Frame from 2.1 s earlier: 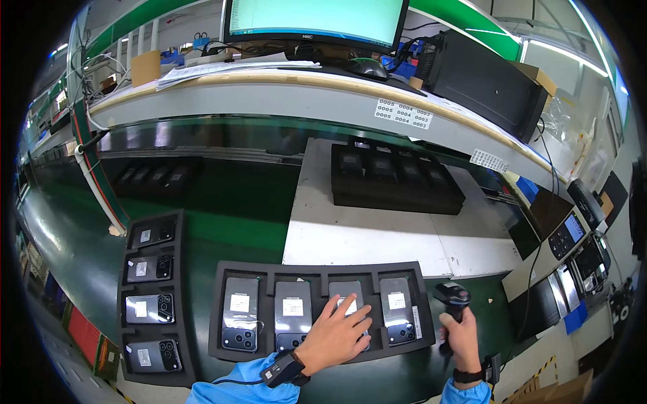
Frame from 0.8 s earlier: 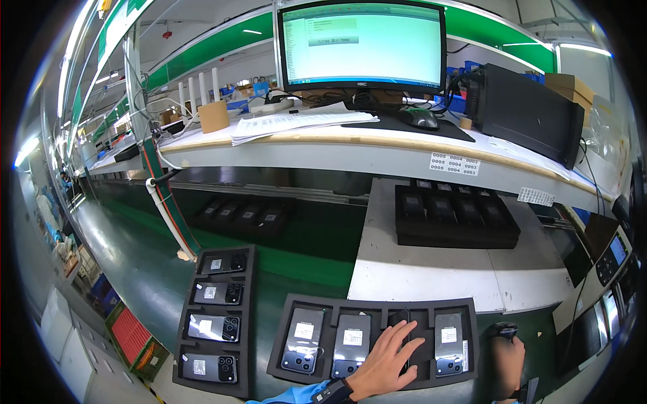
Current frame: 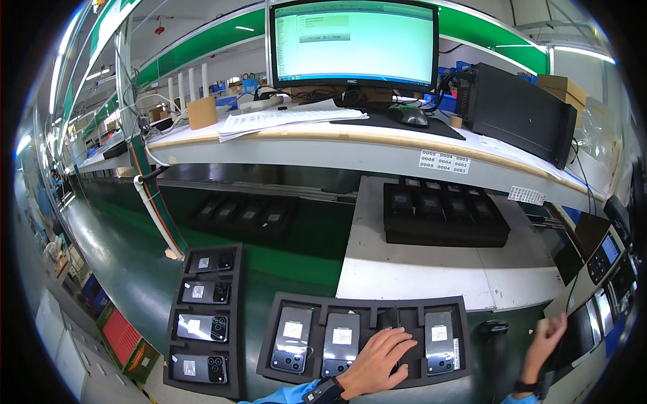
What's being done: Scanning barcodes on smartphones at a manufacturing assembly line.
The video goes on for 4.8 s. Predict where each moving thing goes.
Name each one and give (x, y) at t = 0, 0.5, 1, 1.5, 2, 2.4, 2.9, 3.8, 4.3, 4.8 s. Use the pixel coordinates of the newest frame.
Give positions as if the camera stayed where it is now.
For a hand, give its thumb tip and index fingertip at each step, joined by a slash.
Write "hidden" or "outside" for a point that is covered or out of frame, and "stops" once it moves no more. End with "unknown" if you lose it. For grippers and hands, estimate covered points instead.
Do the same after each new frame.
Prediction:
black foam tray of phones: (243, 215) (243, 215) (243, 215) (243, 215) (243, 215) (243, 215) (243, 215) (280, 212) (228, 255) (194, 316)
white barcode label: hidden hidden (609, 293) (611, 293) (555, 317) (404, 354) hidden hidden hidden hidden
left hand: (406, 366)/(413, 342) (409, 364)/(414, 344) (410, 364)/(415, 344) (407, 365)/(413, 347) (394, 367)/(403, 348) (402, 367)/(409, 342) (386, 352)/(382, 327) (375, 336)/(367, 310) (385, 338)/(382, 312) (382, 330)/(378, 307)
right hand: (545, 323)/(561, 312) (604, 298)/(598, 298) (602, 294)/(598, 293) (609, 292)/(601, 296) (545, 329)/(537, 339) (407, 366)/(412, 372) (422, 336)/(422, 323) (335, 237)/(337, 228) (187, 273)/(186, 258) (174, 388)/(171, 379)

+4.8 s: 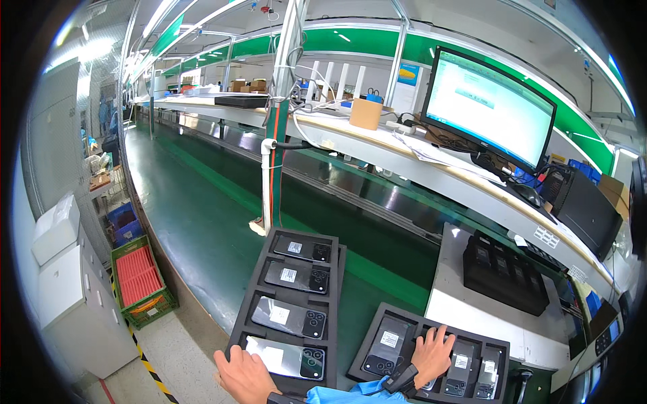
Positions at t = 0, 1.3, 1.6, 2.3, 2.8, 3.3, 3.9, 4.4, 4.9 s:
black handheld barcode scanner: (523, 382) (517, 381) (518, 384) (442, 370) (508, 380) (522, 379) (524, 378) stops
left hand: (444, 356)/(449, 335) (430, 358)/(432, 334) (430, 345)/(429, 329) (426, 330)/(426, 327) (425, 361)/(428, 333) (429, 351)/(428, 321) (421, 345)/(419, 321) (422, 346)/(425, 328) unknown
right hand: (224, 369)/(225, 360) (507, 393)/(523, 383) (512, 395)/(526, 385) (424, 381)/(424, 383) (496, 390)/(497, 387) (512, 385)/(517, 384) stops

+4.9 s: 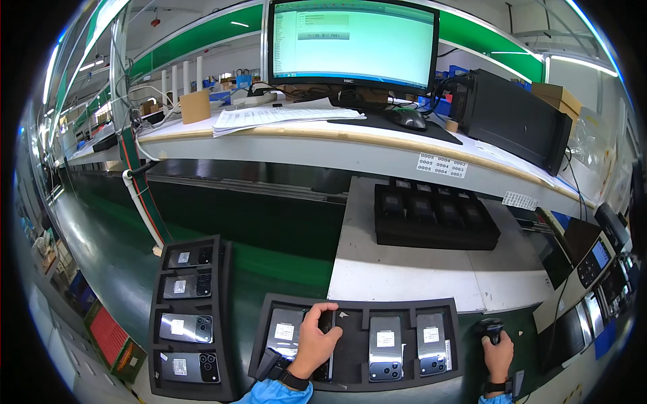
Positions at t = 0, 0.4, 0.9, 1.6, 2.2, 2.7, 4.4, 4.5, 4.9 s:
black handheld barcode scanner: (492, 332) (493, 334) (492, 333) (491, 333) (491, 339) (491, 339) (494, 336) (495, 335) (341, 356)
white barcode label: hidden hidden hidden (600, 298) (600, 302) (599, 301) (360, 364) stops
right hand: (487, 339)/(495, 339) (487, 340)/(495, 339) (487, 339)/(495, 339) (487, 339)/(498, 335) (588, 293)/(582, 294) (591, 304)/(585, 312) (489, 350)/(505, 333) (492, 349)/(507, 333) (344, 363)/(337, 353)

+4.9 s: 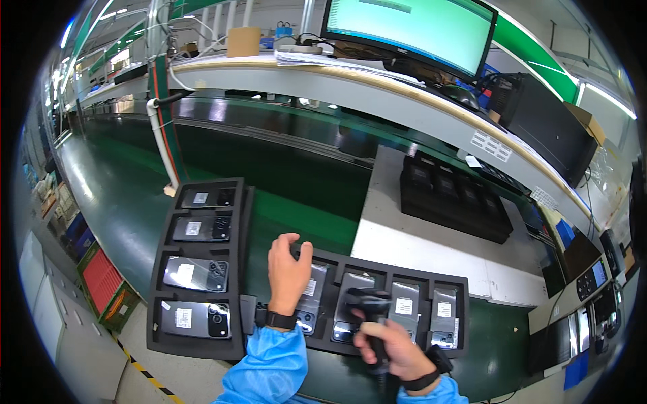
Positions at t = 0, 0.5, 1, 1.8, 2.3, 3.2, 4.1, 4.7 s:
black handheld barcode scanner: (371, 316) (357, 316) (497, 333) (500, 322) stops
black foam tray of phones: (376, 308) (376, 308) (387, 311) (410, 301) stops
blue smartphone with white sticker: (307, 297) (307, 297) (307, 297) (307, 297) (307, 297) (307, 297) (350, 298) (343, 297)
left hand: (307, 244)/(296, 238) (310, 262)/(297, 246) (318, 282)/(305, 255) (325, 259)/(322, 247) (355, 294)/(339, 251) (351, 295)/(350, 266) (350, 294)/(346, 271) (350, 283)/(343, 244)
right hand: (363, 326)/(354, 316) (344, 331)/(343, 326) (487, 342)/(491, 340) (491, 329)/(495, 329) (490, 328)/(494, 328) (489, 329)/(493, 330) (509, 324)/(523, 320) (580, 311)/(574, 311)

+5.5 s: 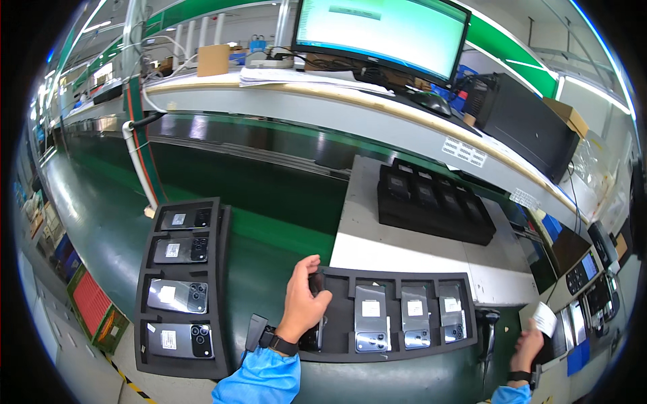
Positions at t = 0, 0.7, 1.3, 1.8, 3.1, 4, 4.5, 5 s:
black foam tray of phones: (391, 314) (391, 314) (391, 314) (384, 315) (444, 200) (434, 198) stops
white barcode label: (544, 319) (327, 331) (338, 337) (330, 334) hidden hidden hidden hidden
left hand: (323, 292)/(316, 258) (319, 291)/(314, 258) (338, 309)/(335, 276) (298, 280)/(288, 262) (346, 296)/(345, 293) (347, 289)/(345, 287) (360, 349)/(368, 341) unknown
right hand: (530, 320)/(525, 325) (334, 349)/(344, 348) (378, 345)/(380, 327) (456, 339)/(473, 333) (458, 205)/(454, 208) (381, 302)/(382, 304) (366, 324)/(367, 319) (366, 322)/(367, 323)

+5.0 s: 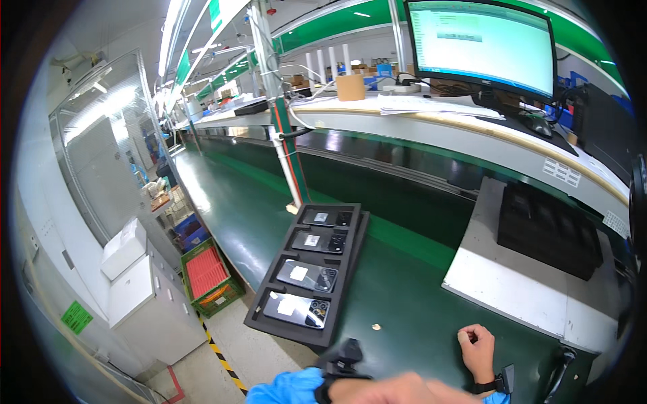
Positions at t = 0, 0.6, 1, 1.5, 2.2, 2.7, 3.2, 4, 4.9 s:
black foam tray of phones: (355, 265) (355, 265) (360, 289) (443, 342) hidden hidden hidden (444, 371) hidden
black foam tray of phones: (312, 260) (318, 260) (313, 275) (365, 331) (410, 334) (405, 335) (415, 336) (460, 324) (460, 324)
left hand: outside (290, 238)/(280, 244) (298, 246)/(292, 250) (355, 296)/(349, 290) (409, 301)/(409, 283) (288, 326)/(293, 317) (300, 318)/(301, 312) (363, 306)/(361, 298) (521, 325)/(528, 315)
right hand: (465, 335)/(465, 336) (458, 336)/(459, 338) (456, 336)/(456, 338) (456, 333)/(457, 332) (488, 345)/(500, 328) (494, 340)/(497, 332) (487, 386)/(491, 383) (539, 348)/(534, 347) (552, 379)/(564, 376)

